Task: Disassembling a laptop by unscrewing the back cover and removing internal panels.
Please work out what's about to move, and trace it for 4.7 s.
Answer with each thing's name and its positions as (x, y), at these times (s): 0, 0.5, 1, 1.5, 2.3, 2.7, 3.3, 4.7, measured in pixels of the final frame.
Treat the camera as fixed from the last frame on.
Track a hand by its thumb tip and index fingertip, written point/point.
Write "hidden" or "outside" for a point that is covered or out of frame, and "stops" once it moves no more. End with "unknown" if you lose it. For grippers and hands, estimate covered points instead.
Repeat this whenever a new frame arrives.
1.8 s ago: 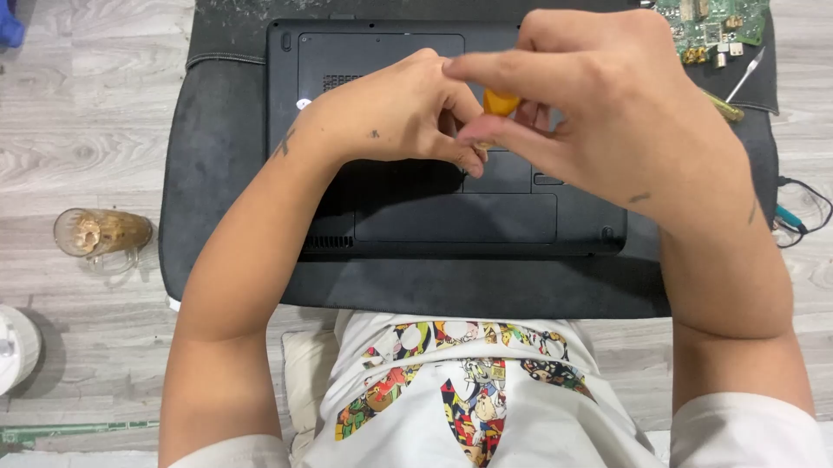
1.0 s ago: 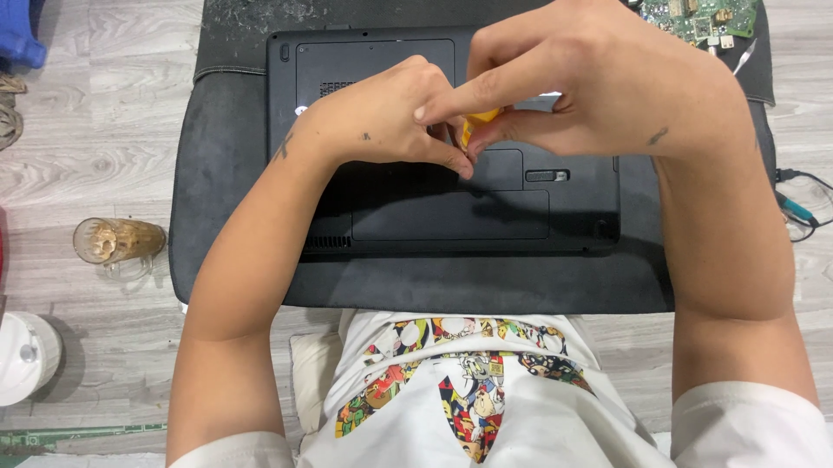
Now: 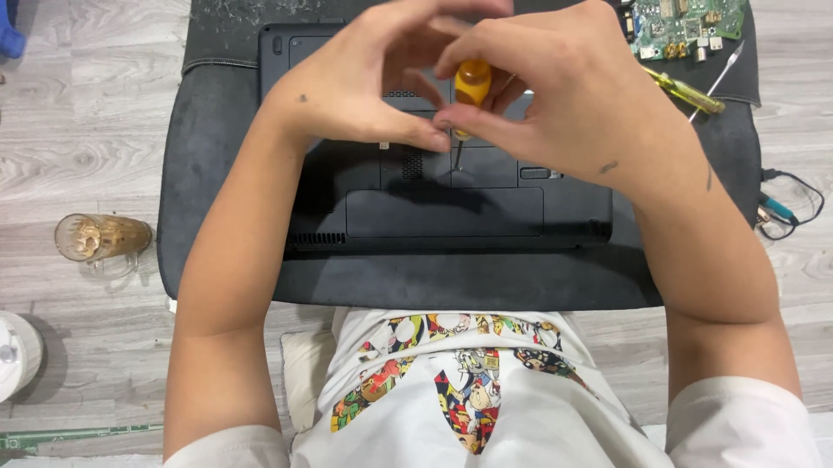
orange-handled screwdriver: (467, 101) (470, 108) (475, 108) (475, 115) (479, 111) (482, 124) (486, 124) (466, 111)
left hand: (457, 148)/(505, 11) (480, 101)/(514, 73) (488, 107)/(519, 76) (497, 129)/(519, 90) (479, 111)/(518, 59) (477, 120)/(503, 85) (483, 121)/(483, 88) (465, 152)/(463, 152)
right hand: (436, 118)/(457, 80) (451, 164)/(473, 121) (447, 155)/(470, 132) (467, 142)/(480, 138) (463, 135)/(483, 127) (476, 144)/(492, 143) (480, 155)/(454, 117) (436, 155)/(443, 77)

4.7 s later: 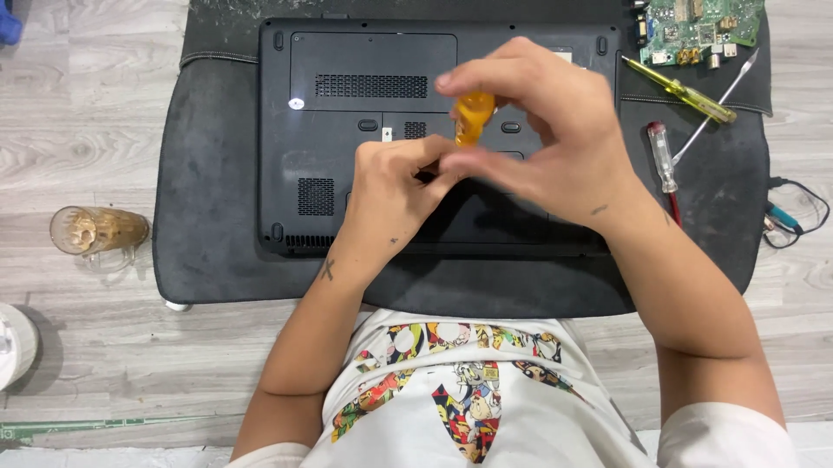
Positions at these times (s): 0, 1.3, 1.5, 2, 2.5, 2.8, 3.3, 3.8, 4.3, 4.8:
orange-handled screwdriver: (470, 125) (500, 88) (491, 96) (478, 95) (580, 141) hidden hidden hidden outside (677, 143)
black laptop: (437, 140) (437, 140) (437, 140) (437, 140) (437, 140) (437, 140) (437, 140) (437, 140) (437, 140) (426, 154)
black rounded work mat: (458, 199) (458, 199) (458, 199) (458, 199) (458, 199) (458, 199) (458, 210) (445, 219) (446, 210) (446, 210)
left hand: (467, 161)/(465, 161) (483, 174)/(454, 161) (452, 181)/(447, 161) (465, 188)/(446, 170) (416, 147)/(427, 140) (141, 110)/(104, 72) (222, 177)/(213, 151) (193, 195)/(176, 171) (159, 143)/(143, 82) (274, 114)/(224, 44)
right hand: (438, 169)/(448, 89) (496, 102)/(466, 65) (497, 97)/(462, 89) (476, 101)/(447, 62) (589, 73)/(569, 48) outside/(821, 125) (712, 167)/(708, 173) (711, 174)/(702, 182) outside/(816, 162) (627, 130)/(644, 74)

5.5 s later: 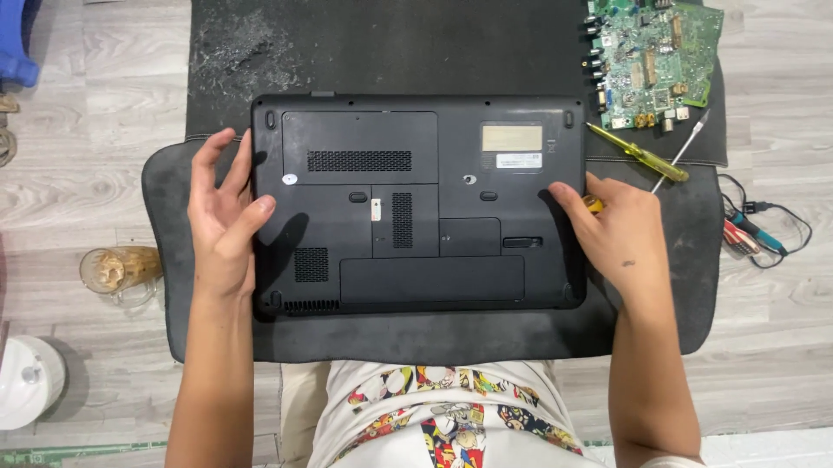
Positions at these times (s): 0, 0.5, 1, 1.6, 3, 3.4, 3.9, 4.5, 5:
orange-handled screwdriver: (594, 205) (600, 196) (702, 173) hidden (453, 198) (453, 210) stops
scuffed black stitched mat: (456, 48) (456, 48) (456, 48) (448, 56) (442, 77) stops
left hand: (270, 204)/(224, 136) (294, 170)/(276, 119) (234, 157)/(201, 107) (235, 138)/(181, 100) (453, 225)/(436, 218) (448, 234)/(433, 225) (447, 233)/(449, 228) (453, 235)/(448, 223) (445, 238)/(437, 229)
right hand: (558, 185)/(581, 184) (564, 173)/(615, 219) (721, 180)/(695, 152) (467, 192)/(472, 219) (430, 228)/(444, 177) (440, 249)/(446, 186) (439, 244)/(444, 194) (445, 224)/(440, 196) (439, 227)/(444, 203)

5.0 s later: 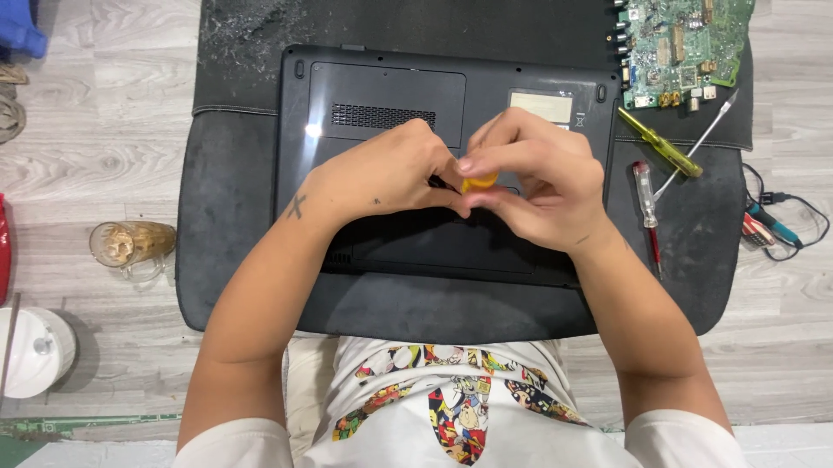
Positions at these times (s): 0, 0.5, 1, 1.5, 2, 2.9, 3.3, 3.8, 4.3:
orange-handled screwdriver: (476, 182) (477, 177) (478, 193) (479, 190) (483, 182) (482, 186) (490, 202) (477, 186) (485, 187)
left hand: (460, 214)/(452, 205) (461, 215)/(468, 204) (455, 211)/(467, 205) (467, 212)/(467, 207) (468, 213)/(456, 206) (470, 213)/(474, 201) (486, 215)/(489, 205) (485, 223)/(474, 192) (484, 225)/(482, 188)
right hand: (459, 197)/(466, 171) (463, 181)/(462, 158) (461, 208)/(466, 186) (464, 196)/(472, 182) (485, 183)/(478, 150) (482, 186)/(488, 174) (482, 233)/(487, 191) (479, 228)/(471, 184) (478, 220)/(515, 181)

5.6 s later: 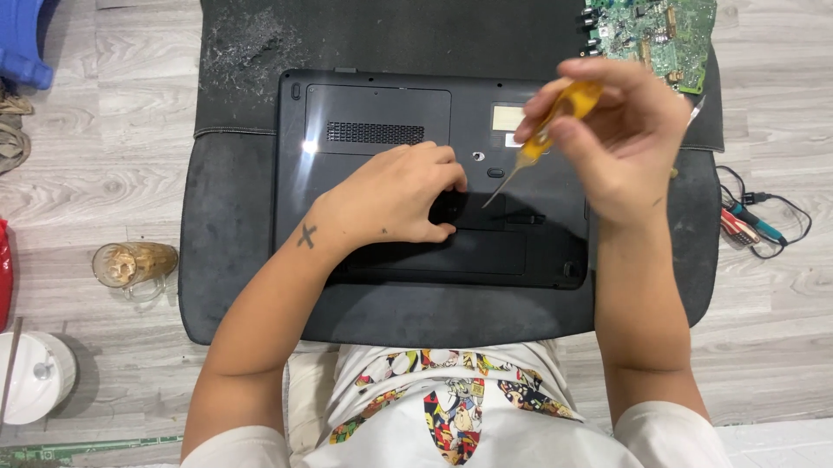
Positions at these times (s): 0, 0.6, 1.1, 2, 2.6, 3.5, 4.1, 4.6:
orange-handled screwdriver: (547, 133) (610, 89) (532, 134) (541, 144) (538, 144) (508, 160) (584, 119) (673, 106)
small black laptop cover panel: (476, 212) (456, 158) (468, 136) (472, 125) (471, 122) (474, 123) (318, 10) (314, 12)
left hand: (450, 230)/(455, 192) (417, 181)/(430, 163) (438, 149)/(441, 171) (428, 118)/(436, 126) (435, 117)/(431, 118) (477, 166)/(458, 122) (319, 30)/outside outside
right hand: (549, 118)/(561, 78) (564, 102)/(576, 57) (488, 136)/(492, 120) (472, 152)/(492, 100) (473, 153)/(497, 96) (471, 166)/(479, 93) (551, 119)/(536, 87) (635, 102)/(632, 66)

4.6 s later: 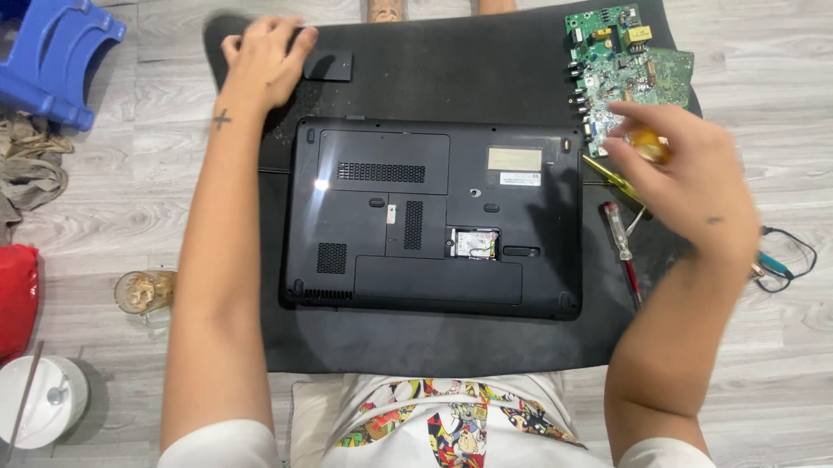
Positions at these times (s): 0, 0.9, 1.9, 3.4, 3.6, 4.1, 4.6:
orange-handled screwdriver: (647, 146) (615, 257) (623, 250) (390, 184) (381, 191) (372, 202) (373, 177)
left hand: (309, 30)/(301, 20) (284, 211)/(289, 175) (325, 216)/(314, 165) (393, 212)/(388, 225) (371, 212)/(370, 221) (376, 214)/(364, 217) (398, 215)/(378, 210)
right hand: (613, 142)/(609, 111) (579, 242)/(588, 206) (588, 246)/(591, 206) (371, 216)/(395, 154) (364, 214)/(361, 180) (366, 203)/(342, 191) (346, 198)/(331, 156)

